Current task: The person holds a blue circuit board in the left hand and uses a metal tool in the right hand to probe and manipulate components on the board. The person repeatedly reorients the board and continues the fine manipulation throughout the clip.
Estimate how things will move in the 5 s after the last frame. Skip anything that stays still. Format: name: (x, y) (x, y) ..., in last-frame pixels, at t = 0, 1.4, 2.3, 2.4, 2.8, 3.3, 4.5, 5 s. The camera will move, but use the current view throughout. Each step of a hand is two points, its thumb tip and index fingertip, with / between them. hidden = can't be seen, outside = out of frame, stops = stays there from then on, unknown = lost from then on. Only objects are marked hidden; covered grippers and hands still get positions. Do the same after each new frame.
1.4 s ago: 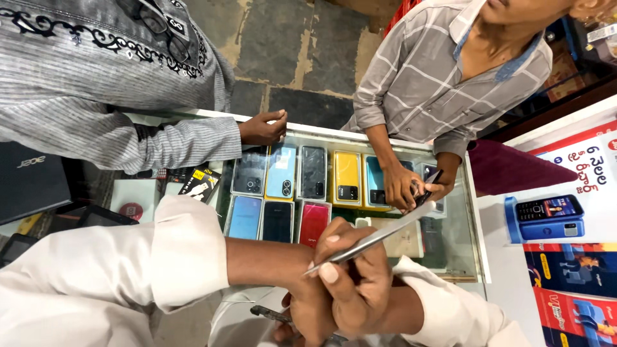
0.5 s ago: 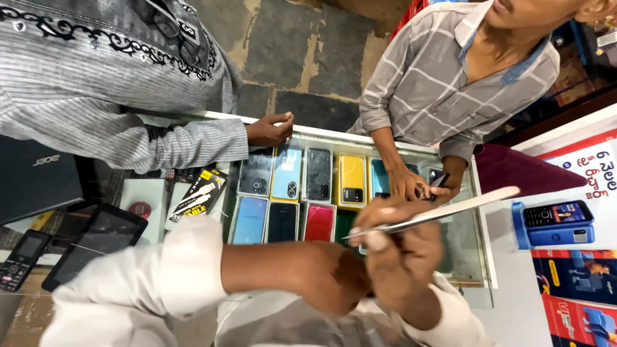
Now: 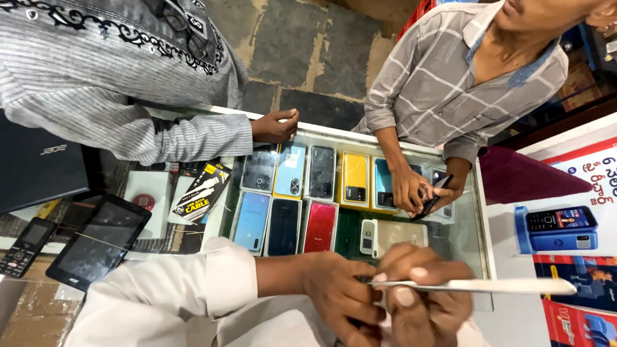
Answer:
blue circuit board: (366, 280) (289, 212) (315, 257) (331, 270) (340, 264) (311, 255) (303, 265) (294, 264)
metal tweezers: (469, 286) (417, 275) (393, 261) (384, 270) (401, 279) (374, 259) (369, 256) (374, 260)
left hand: (368, 327)/(371, 331) (313, 207)/(308, 200) (338, 258)/(334, 258) (351, 275)/(345, 276) (361, 275)/(355, 268) (329, 257)/(325, 256) (326, 274)/(322, 268) (315, 262)/(314, 260)
right hand: (397, 287)/(414, 276) (419, 311)/(402, 281) (378, 273)/(381, 250) (376, 274)/(383, 254) (372, 274)/(380, 275) (347, 260)/(351, 253) (343, 264)/(349, 260) (346, 263)/(350, 261)

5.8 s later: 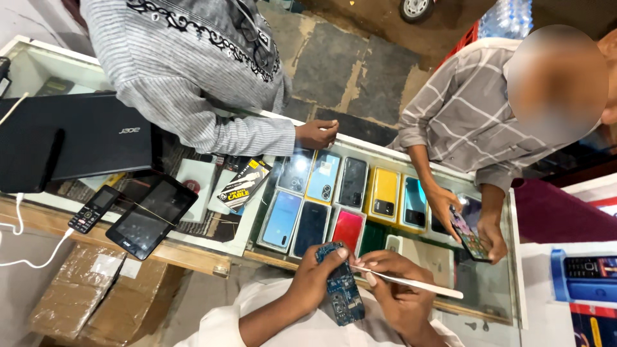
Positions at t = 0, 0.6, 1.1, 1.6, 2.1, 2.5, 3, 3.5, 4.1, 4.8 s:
blue circuit board: (340, 284) (347, 255) (371, 249) (376, 263) (364, 256) (368, 256) (365, 249) stops
metal tweezers: (405, 281) (427, 321) (425, 303) (445, 306) (441, 308) (442, 308) (431, 305) (424, 304) (421, 304) (420, 310)
left hand: (342, 247)/(351, 265) (321, 216)/(352, 235) (333, 216)/(382, 240) (330, 227)/(390, 254) (315, 223)/(371, 240) (317, 225)/(376, 243) (317, 216)/(374, 236) (320, 210)/(374, 234) (320, 209)/(373, 234) (326, 209)/(375, 231)
right hand: (370, 275)/(373, 267) (387, 288)/(393, 288) (388, 279)/(395, 276) (407, 279)/(417, 273) (401, 276)/(412, 274) (401, 274)/(412, 274) (394, 267)/(403, 267) (391, 266)/(401, 268) (389, 266)/(400, 267) (393, 276)/(404, 276)

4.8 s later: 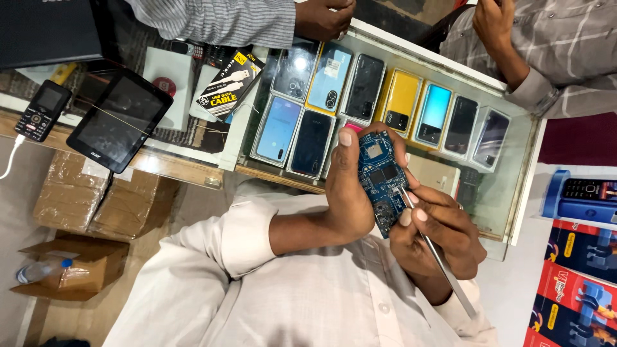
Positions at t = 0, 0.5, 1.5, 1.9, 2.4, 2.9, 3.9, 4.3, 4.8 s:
blue circuit board: (383, 181) (382, 182) (368, 185) (366, 189) (386, 198) (429, 215) (471, 223) (478, 218) (493, 220)
metal tweezers: (436, 251) (435, 252) (421, 257) (421, 259) (444, 272) (489, 283) (535, 282) (539, 278) (543, 280)
left hand: (336, 129)/(395, 159) (335, 133)/(394, 160) (321, 139)/(378, 167) (317, 144)/(373, 170) (336, 156)/(390, 178) (388, 176)/(434, 195) (432, 192)/(470, 205) (443, 184)/(476, 199) (460, 177)/(489, 200)
right hand: (409, 211)/(421, 212) (406, 205)/(418, 209) (389, 213)/(403, 213) (390, 214)/(401, 215) (406, 224)/(422, 225) (448, 239)/(466, 239) (494, 241)/(509, 241) (499, 238)/(515, 237) (500, 240)/(516, 239)

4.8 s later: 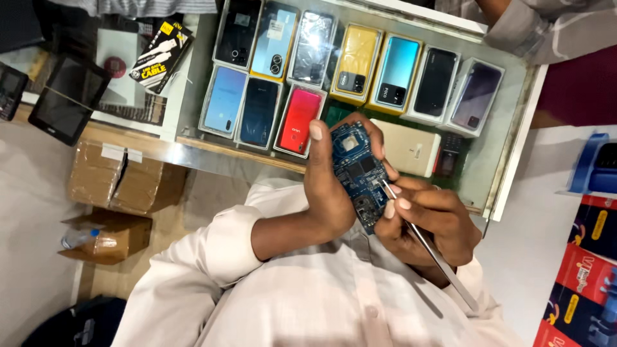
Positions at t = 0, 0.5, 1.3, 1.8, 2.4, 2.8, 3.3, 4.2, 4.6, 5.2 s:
blue circuit board: (361, 175) (345, 176) (340, 175) (334, 178) (332, 183) (326, 192) (326, 189) (339, 189) (334, 180) (335, 176)
metal tweezers: (428, 245) (418, 242) (412, 236) (401, 238) (400, 245) (393, 255) (396, 252) (415, 239) (409, 230) (405, 230)
left hand: (305, 125)/(370, 154) (287, 131)/(356, 154) (279, 134)/(348, 152) (275, 138)/(344, 154) (272, 144)/(340, 160) (267, 155)/(333, 170) (269, 154)/(334, 167) (281, 151)/(349, 167) (278, 146)/(342, 156) (278, 135)/(344, 153)
right hand: (390, 200)/(403, 198) (378, 194)/(390, 196) (371, 194)/(383, 192) (365, 196)/(373, 194) (363, 203)/(370, 203) (354, 213)/(363, 213) (357, 209)/(365, 209) (375, 201)/(394, 205) (365, 195)/(383, 198) (363, 192)/(382, 200)

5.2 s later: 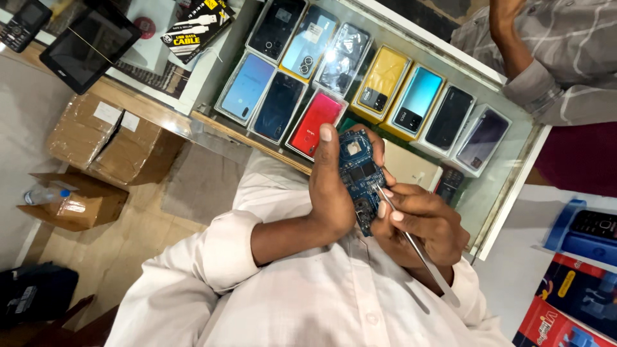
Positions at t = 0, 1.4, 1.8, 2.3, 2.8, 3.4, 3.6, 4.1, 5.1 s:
blue circuit board: (362, 178) (298, 173) (295, 171) (277, 165) (288, 171) (307, 177) (314, 177) (321, 180) (318, 194)
metal tweezers: (416, 246) (371, 226) (366, 227) (348, 229) (354, 236) (377, 236) (381, 235) (387, 238) (385, 250)
left hand: (317, 126)/(373, 159) (237, 135)/(311, 153) (233, 132)/(308, 151) (213, 116)/(295, 143) (227, 125)/(304, 152) (244, 136)/(321, 157) (252, 135)/(327, 156) (260, 140)/(333, 160) (256, 158)/(323, 170)
right hand: (380, 201)/(400, 212) (326, 189)/(347, 196) (320, 188)/(339, 195) (306, 188)/(323, 196) (314, 192)/(336, 204) (333, 194)/(354, 204) (337, 195)/(360, 206) (342, 194)/(364, 204) (339, 210)/(356, 219)

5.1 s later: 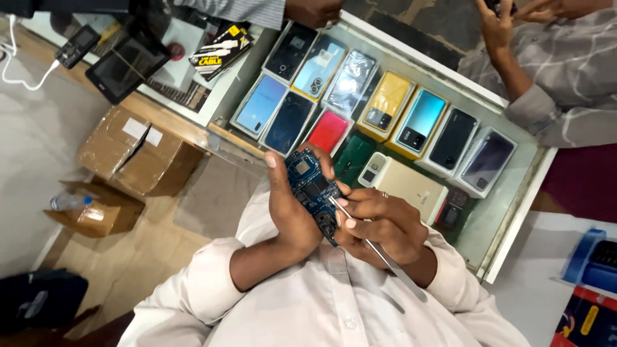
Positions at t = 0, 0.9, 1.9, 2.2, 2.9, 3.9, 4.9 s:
blue circuit board: (316, 193) (367, 186) (369, 178) (361, 178) (366, 169) (312, 145) (324, 150)
metal tweezers: (378, 249) (415, 259) (413, 250) (406, 248) (403, 247) (415, 159) hidden
left hand: (261, 155)/(322, 171) (327, 139)/(376, 172) (337, 128)/(380, 165) (327, 127)/(372, 163) (338, 119)/(375, 158) (306, 104)/(319, 121) (323, 105)/(329, 125)
right hand: (336, 210)/(351, 217) (382, 208)/(399, 219) (382, 202)/(398, 212) (374, 200)/(391, 211) (379, 193)/(392, 204) (384, 160)/(411, 148) (354, 190)/(354, 185)

